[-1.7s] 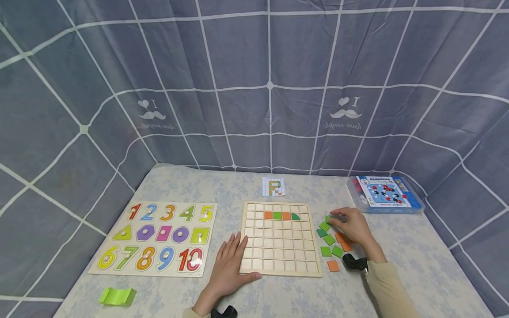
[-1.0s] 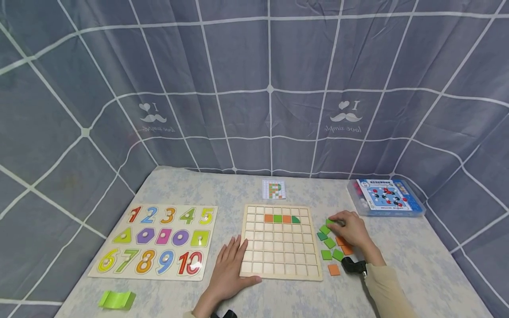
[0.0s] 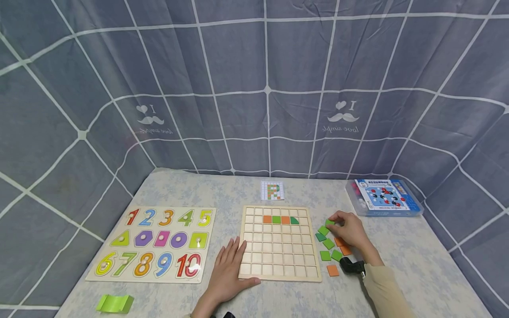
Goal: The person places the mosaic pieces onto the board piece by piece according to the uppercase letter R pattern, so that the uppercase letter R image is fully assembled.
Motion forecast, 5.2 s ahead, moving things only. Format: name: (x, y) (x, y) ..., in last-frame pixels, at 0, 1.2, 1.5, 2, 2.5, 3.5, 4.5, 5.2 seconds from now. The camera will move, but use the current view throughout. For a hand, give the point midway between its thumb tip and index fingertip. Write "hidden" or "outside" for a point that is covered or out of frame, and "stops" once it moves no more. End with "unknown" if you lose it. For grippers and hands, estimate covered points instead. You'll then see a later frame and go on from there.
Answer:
light green square tile: (329, 223) (297, 214) (283, 217) (271, 223) (267, 227) stops
right hand: (326, 224) (292, 215) (279, 219) (268, 224) (264, 227) (266, 227) (277, 224) (327, 217)

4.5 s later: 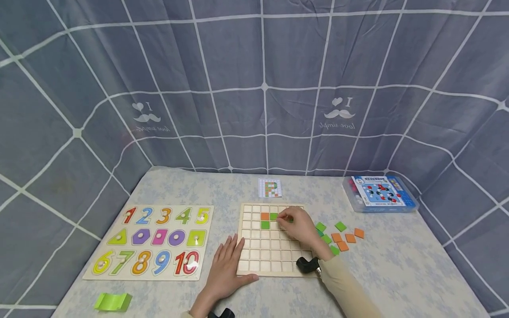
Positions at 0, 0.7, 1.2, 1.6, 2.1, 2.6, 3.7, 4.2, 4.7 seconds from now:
orange square tile: (359, 233) (359, 233) (359, 233) (359, 233) (358, 232) (358, 232) (360, 232) (346, 223) (302, 220)
right hand: (275, 221) (324, 214) (348, 219) (354, 224) (354, 229) (355, 231) (356, 230) (341, 220) (296, 219)

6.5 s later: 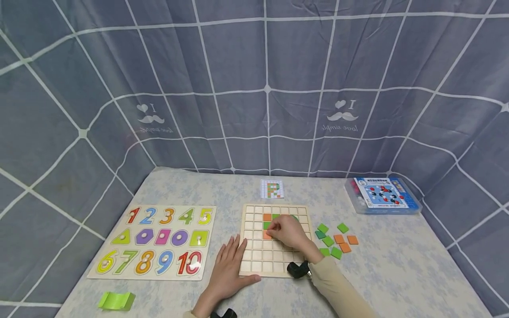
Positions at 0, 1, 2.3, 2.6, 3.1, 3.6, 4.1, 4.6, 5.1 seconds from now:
right hand: (264, 233) (274, 226) (335, 217) (338, 222) stops

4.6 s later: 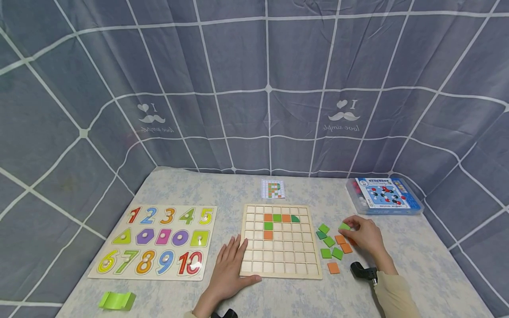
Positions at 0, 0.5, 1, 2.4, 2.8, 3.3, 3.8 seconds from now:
light green square tile: (344, 227) (343, 225) (330, 223) (268, 244) stops
right hand: (340, 229) (340, 226) (327, 224) (265, 244) stops

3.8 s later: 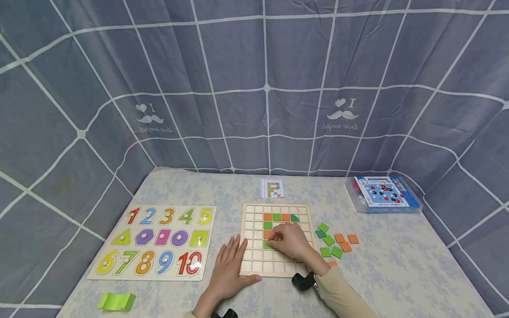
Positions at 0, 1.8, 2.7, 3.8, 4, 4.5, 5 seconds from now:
orange square tile: (353, 238) (353, 238) (353, 238) (355, 239) (356, 239) (353, 238) (315, 233)
right hand: (266, 244) (348, 223) (350, 234) (350, 241) (351, 240) (350, 237) (312, 232)

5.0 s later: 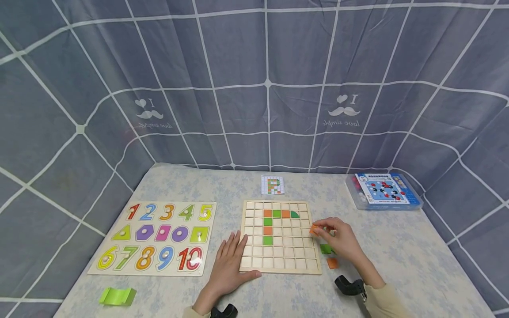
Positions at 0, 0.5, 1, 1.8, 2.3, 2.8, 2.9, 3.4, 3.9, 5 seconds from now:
orange square tile: (315, 230) (282, 237) (268, 248) stops
right hand: (312, 229) (277, 239) (264, 247) (266, 250) (267, 251) (266, 252) (267, 249) (287, 230) (311, 215) (319, 217)

